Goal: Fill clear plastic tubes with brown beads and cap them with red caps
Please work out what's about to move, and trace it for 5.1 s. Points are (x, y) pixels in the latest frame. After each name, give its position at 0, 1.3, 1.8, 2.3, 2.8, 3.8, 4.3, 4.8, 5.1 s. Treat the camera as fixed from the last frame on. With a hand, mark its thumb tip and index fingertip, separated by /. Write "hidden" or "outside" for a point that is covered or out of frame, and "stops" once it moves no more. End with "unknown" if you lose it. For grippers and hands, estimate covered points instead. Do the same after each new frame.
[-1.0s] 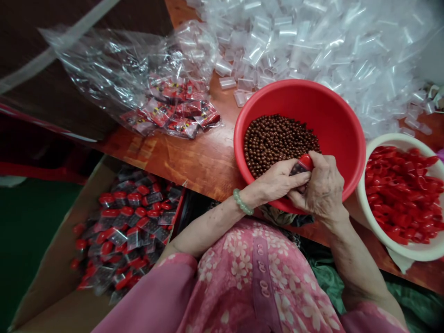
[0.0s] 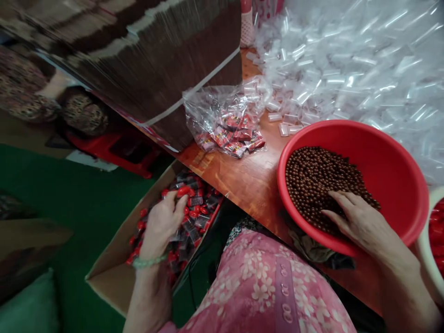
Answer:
clear plastic tube: hidden hidden (261, 142) (301, 164) (339, 176) (304, 175) (321, 171) (328, 184) (317, 183)
right hand: (323, 208)/(326, 192) (319, 200)/(324, 190) (327, 201)/(329, 188) (309, 177)/(303, 165) (343, 175)/(337, 178) (308, 183)/(302, 184) (320, 174)/(315, 164) (336, 183)/(334, 186) (322, 183)/(318, 187)

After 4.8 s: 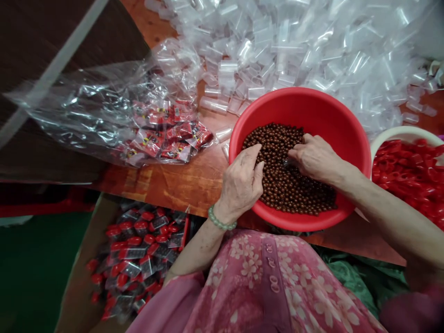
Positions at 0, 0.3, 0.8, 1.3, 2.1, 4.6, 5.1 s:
clear plastic tube: (290, 164) (279, 166) (272, 160) (279, 157) (267, 160) (289, 162) (290, 163)
left hand: (261, 164)/(264, 145) (257, 161)/(261, 145) (265, 167)/(260, 142) (280, 172)/(269, 149) (254, 167)/(264, 146) (295, 180)/(300, 155) (299, 182)/(300, 157)
right hand: (297, 161)/(295, 164) (284, 165)/(282, 169) (270, 172)/(268, 163) (277, 167)/(275, 161) (267, 167)/(263, 164) unknown

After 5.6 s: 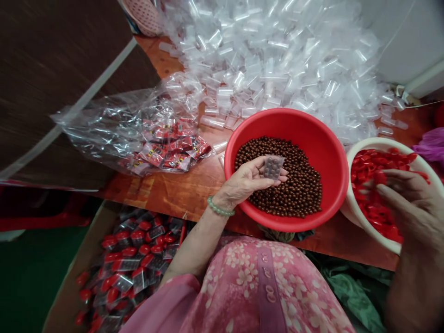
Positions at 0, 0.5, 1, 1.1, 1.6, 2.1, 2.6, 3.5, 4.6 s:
clear plastic tube: (273, 167) (270, 166) (267, 165) (267, 165) (267, 167) (266, 167) (264, 165) (267, 165) (269, 167)
red flip-top cap: (379, 179) (281, 182) (291, 180) (291, 180) (292, 174) (286, 181) (280, 176) (298, 172) (275, 152)
left hand: (281, 183)/(282, 161) (281, 183)/(279, 161) (281, 180)/(277, 160) (281, 180)/(278, 161) (282, 179)/(278, 164) (280, 180)/(279, 166) (280, 175)/(276, 163) (276, 175)/(277, 162) (277, 179)/(280, 164)
right hand: (374, 186)/(376, 173) (279, 188)/(280, 181) (289, 188)/(291, 183) (288, 187)/(291, 183) (293, 175)/(293, 175) (282, 189)/(287, 188) (281, 183)/(281, 172) (290, 176)/(292, 164) (272, 152)/(279, 153)

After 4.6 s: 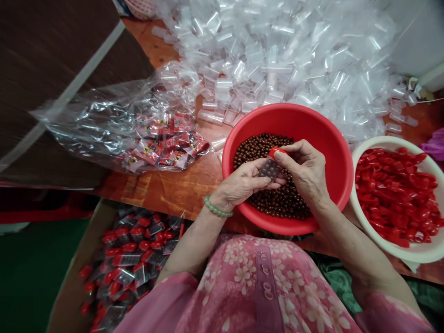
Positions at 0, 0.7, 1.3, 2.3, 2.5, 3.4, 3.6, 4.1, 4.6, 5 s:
clear plastic tube: (270, 169) (266, 168) (265, 170) (262, 181) (252, 181) (100, 273) hidden hidden hidden hidden
red flip-top cap: (277, 154) (273, 160) (269, 161) (264, 167) (253, 164) hidden hidden hidden hidden hidden
clear plastic tube: (219, 143) (219, 143) (219, 143) (219, 143) (219, 143) (219, 143) (219, 143) (221, 140) (214, 135) (267, 175)
left hand: (277, 183)/(281, 165) (276, 172)/(272, 177) (278, 172)/(274, 177) (255, 146)/(284, 168) (242, 152)/(270, 162) (127, 247)/(137, 222) (169, 194)/(175, 183) (223, 140)/(226, 142) (219, 144)/(217, 129) (263, 184)/(271, 164)
right hand: (273, 154)/(280, 154) (265, 177)/(267, 151) (261, 179)/(265, 150) (253, 198)/(257, 158) (263, 202)/(271, 152) (272, 186)/(271, 173) (272, 186)/(272, 175) (271, 186)/(270, 179) (269, 186)/(267, 181) (268, 183)/(264, 169)

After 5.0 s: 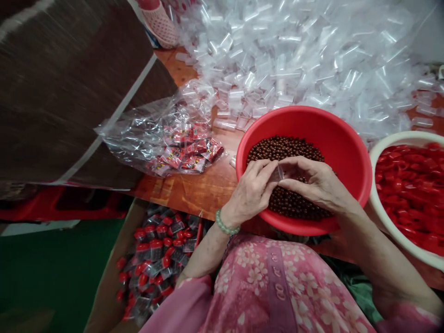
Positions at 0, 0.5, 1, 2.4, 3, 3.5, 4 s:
clear plastic tube: (277, 173) (277, 181) (277, 181) (282, 177) (283, 165) (276, 155) (284, 161)
left hand: (275, 182)/(282, 163) (264, 183)/(277, 156) (262, 171)/(272, 157) (287, 185)/(284, 166) (290, 173)/(289, 163) (284, 169)/(281, 152) (292, 172)/(291, 155)
right hand: (279, 180)/(275, 168) (288, 184)/(277, 186) (282, 185)/(276, 183) (284, 192)/(273, 170) (292, 178)/(293, 158) unknown

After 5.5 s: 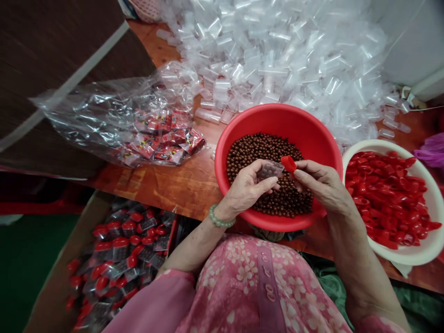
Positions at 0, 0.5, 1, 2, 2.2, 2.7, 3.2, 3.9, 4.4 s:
clear plastic tube: (271, 170) (267, 171) (263, 170) (271, 181) (268, 179) (272, 177) (269, 179) (264, 179) (260, 175)
red flip-top cap: (289, 164) (281, 182) (276, 194) (288, 173) (293, 162) (288, 175) (277, 166) (266, 169) (262, 164)
left hand: (282, 179)/(278, 171) (280, 182)/(276, 169) (276, 180)/(273, 168) (277, 189)/(281, 185) (279, 186)/(279, 182) (278, 185)/(281, 179) (277, 183)/(280, 177) (278, 182)/(271, 185) (275, 179)/(270, 182)

